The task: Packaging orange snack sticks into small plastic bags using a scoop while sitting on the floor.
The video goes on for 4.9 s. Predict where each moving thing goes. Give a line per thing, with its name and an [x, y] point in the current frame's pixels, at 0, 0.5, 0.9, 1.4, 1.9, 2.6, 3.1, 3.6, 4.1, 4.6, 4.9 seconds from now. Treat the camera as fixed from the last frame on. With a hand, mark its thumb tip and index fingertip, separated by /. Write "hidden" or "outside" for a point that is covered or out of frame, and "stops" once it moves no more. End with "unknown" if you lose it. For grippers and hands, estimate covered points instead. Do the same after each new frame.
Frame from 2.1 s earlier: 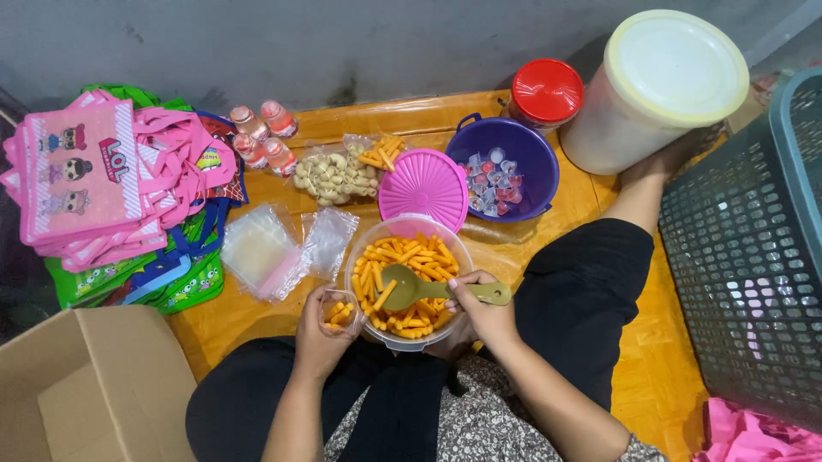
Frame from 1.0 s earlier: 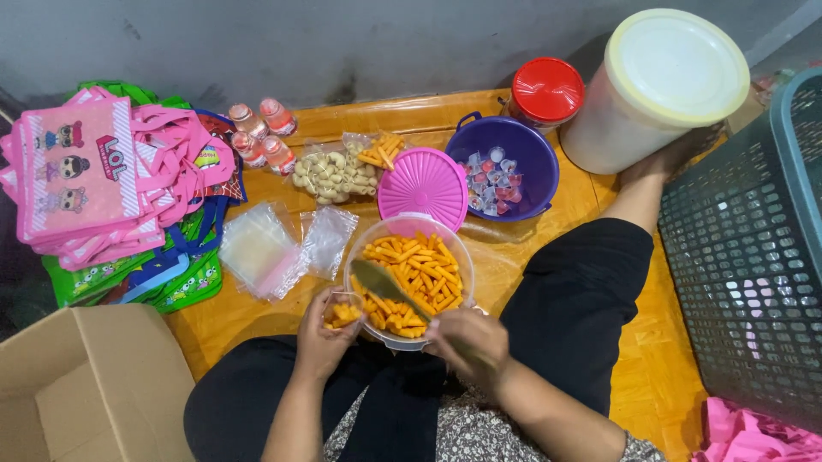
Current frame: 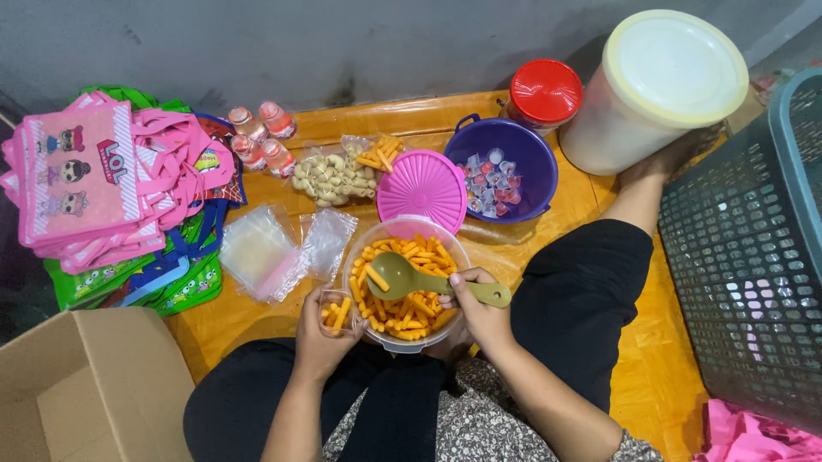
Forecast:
olive green plastic scoop: [430, 284] [410, 303] [443, 285] [438, 292] [441, 295] [428, 298] [443, 280] [431, 290] [431, 293] [430, 291] [426, 285]
right hand: [452, 276]/[450, 282] [425, 319]/[422, 326] [450, 291]/[450, 294] [453, 287]/[455, 285] [460, 281]/[462, 284] [439, 292]/[439, 294] [459, 280]/[459, 282] [436, 291]/[438, 293] [441, 286]/[442, 288] [445, 282]/[446, 283] [450, 274]/[446, 279]

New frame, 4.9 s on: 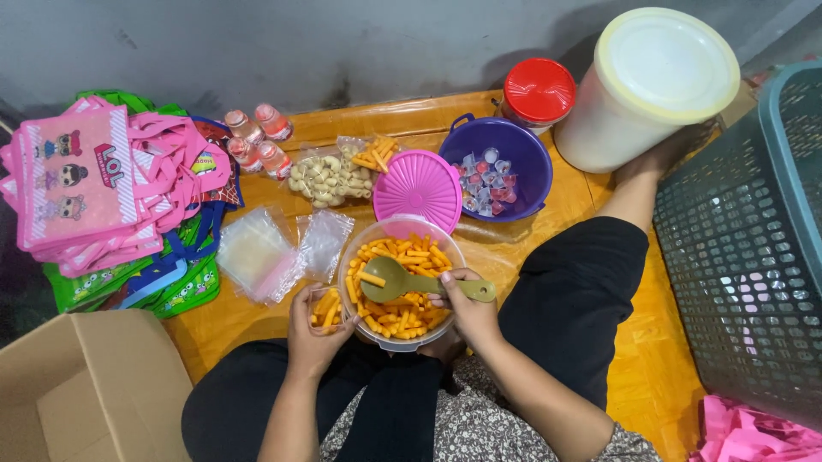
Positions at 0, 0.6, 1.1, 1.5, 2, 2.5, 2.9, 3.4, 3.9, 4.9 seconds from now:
olive green plastic scoop: [421, 284] [402, 299] [425, 289] [426, 292] [426, 292] [426, 292] [426, 292] [426, 292] [426, 292] [439, 267]
small clear bag of orange snack sticks: [326, 311] [328, 314] [326, 332] [404, 335] [421, 349] [424, 360] [429, 355] [427, 354] [416, 339] [318, 331]
left hand: [361, 319]/[319, 284] [355, 320]/[328, 289] [352, 341]/[321, 309] [430, 385]/[368, 304] [441, 380]/[423, 335] [441, 380]/[422, 322] [416, 364]/[412, 325] [423, 402]/[405, 323] [456, 392]/[392, 316] [319, 320]/[323, 308]
right hand: [444, 272]/[441, 277] [413, 329]/[414, 317] [430, 376]/[419, 305] [418, 347]/[419, 305] [447, 349]/[443, 336] [448, 366]/[439, 359] [447, 346]/[447, 338] [448, 342]/[450, 332] [416, 376]/[425, 360] [463, 282]/[458, 275]

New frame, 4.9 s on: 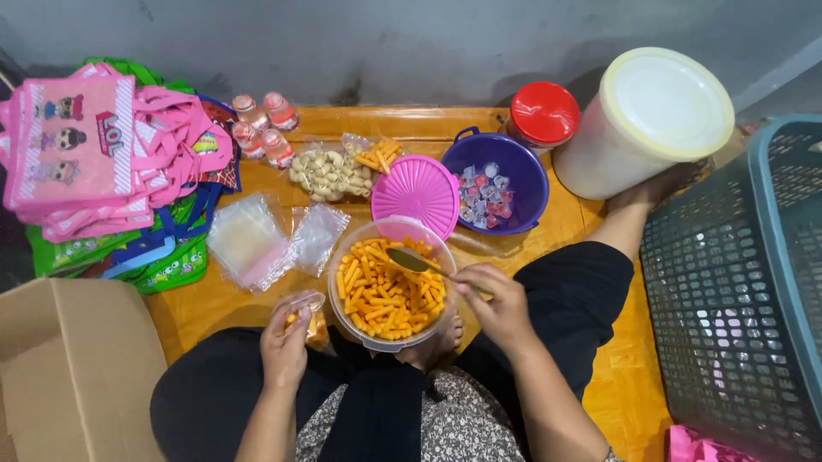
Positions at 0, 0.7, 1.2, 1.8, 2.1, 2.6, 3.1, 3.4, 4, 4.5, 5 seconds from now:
olive green plastic scoop: [434, 269] [430, 293] [400, 306] [420, 289] [421, 293] [438, 298] [442, 292] [445, 288] [432, 280] [422, 293] [433, 289]
small clear bag of orange snack sticks: [306, 321] [324, 322] [333, 323] stops
left hand: [309, 309]/[313, 298] [362, 342]/[320, 294] [366, 339]/[322, 295] [367, 342]/[331, 296] stops
right hand: [456, 286]/[452, 279] [472, 269]/[465, 270] [446, 321]/[447, 327] [451, 289]/[444, 287] [456, 276]/[448, 278] [483, 272]/[475, 279] [491, 267]/[483, 274] [496, 265]/[487, 272] [463, 278]/[459, 277] [453, 292]/[449, 293] [478, 271]/[470, 275]

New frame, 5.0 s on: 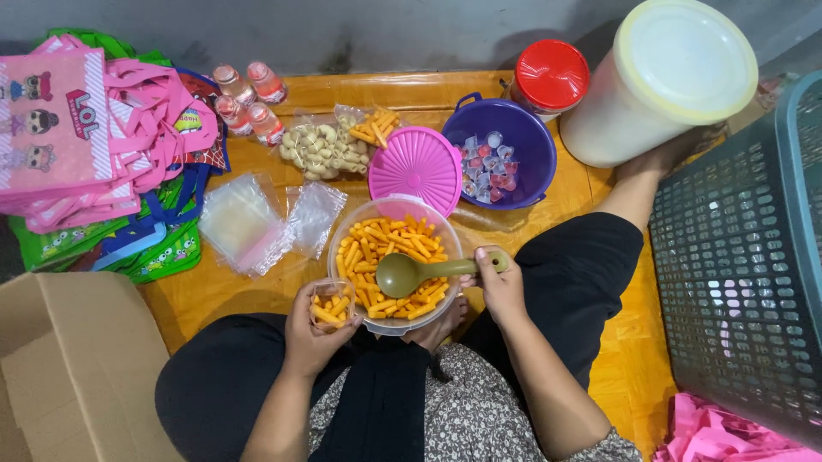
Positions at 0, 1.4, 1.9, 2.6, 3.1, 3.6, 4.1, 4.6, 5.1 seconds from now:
olive green plastic scoop: [434, 269] [414, 287] [420, 269] [435, 280] [407, 287] [428, 265] [415, 281] [417, 277] [430, 267]
small clear bag of orange snack sticks: [331, 307] [327, 308] [313, 307] [314, 305] [320, 306] [330, 306] stops
left hand: [366, 322]/[330, 281] [361, 322]/[325, 281] [345, 315]/[311, 280] [346, 316]/[313, 281] [356, 319]/[318, 282] stops
right hand: [480, 250]/[472, 254] [449, 276]/[441, 284] [462, 263]/[453, 270] [475, 277]/[470, 283] [446, 273]/[436, 281] [492, 263]/[479, 274] [444, 293]/[438, 298] [460, 254]/[448, 271] [498, 265]/[482, 278]

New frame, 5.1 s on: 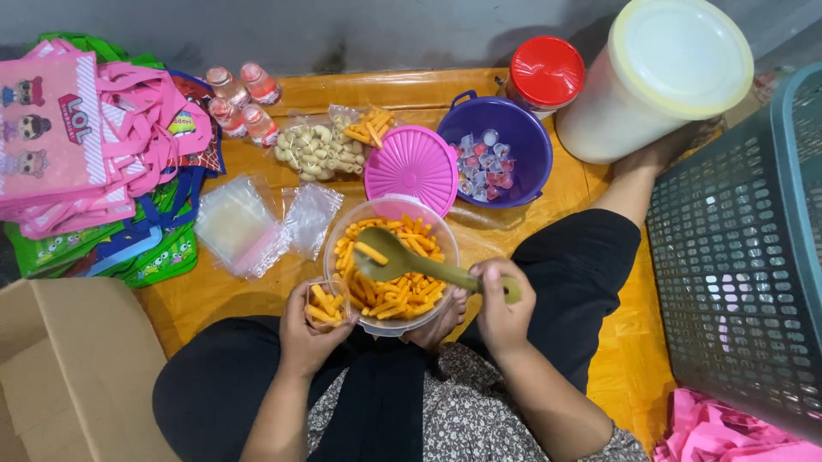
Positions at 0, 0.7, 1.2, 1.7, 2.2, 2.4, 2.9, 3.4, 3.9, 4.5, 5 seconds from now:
olive green plastic scoop: [426, 267] [412, 278] [397, 277] [409, 277] [440, 263] [421, 276] [425, 268] [412, 275] [430, 286] [435, 263] [398, 277]
left hand: [359, 322]/[319, 281] [354, 319]/[311, 280] [355, 320]/[314, 281] [355, 318]/[314, 281] [363, 323]/[324, 280] [362, 323]/[322, 280] [349, 315]/[312, 283] [343, 308]/[314, 281] [346, 308]/[317, 282] [355, 317]/[315, 280] [351, 321]/[315, 284]
right hand: [495, 265]/[479, 277] [444, 275]/[438, 281] [434, 267]/[425, 274] [462, 258]/[451, 265] [507, 245]/[491, 256] [493, 273]/[479, 282] [468, 282]/[456, 290] [455, 274]/[445, 279] [451, 283]/[452, 293] [498, 254]/[490, 264] [440, 320]/[434, 310]

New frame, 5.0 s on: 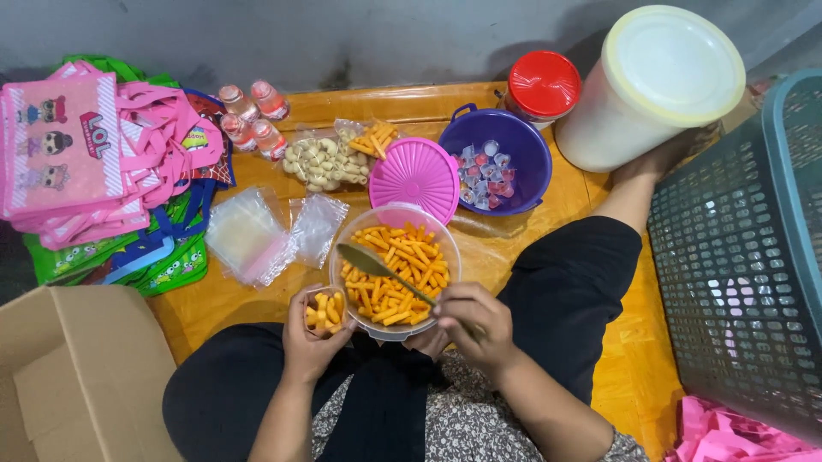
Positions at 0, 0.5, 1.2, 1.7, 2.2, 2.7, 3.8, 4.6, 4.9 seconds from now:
olive green plastic scoop: [401, 282] [414, 264] stops
small clear bag of orange snack sticks: [324, 312] [341, 328] [406, 383] [413, 401] [417, 404] [429, 393] [391, 287] [398, 292] [402, 294]
left hand: [355, 326]/[321, 289] [352, 327]/[345, 304] [416, 384]/[407, 329] [398, 361]/[412, 337] [407, 376]/[418, 341] [424, 358]/[434, 329] [381, 272]/[391, 264] [388, 279]/[390, 278] [390, 280]/[395, 275]
right hand: [440, 320]/[435, 311] [404, 354]/[402, 297] [427, 386]/[406, 358] [427, 420]/[409, 385] [427, 393]/[416, 365] [438, 373]/[410, 353] [403, 260]/[400, 252] [402, 260]/[403, 258] [402, 263]/[403, 265]

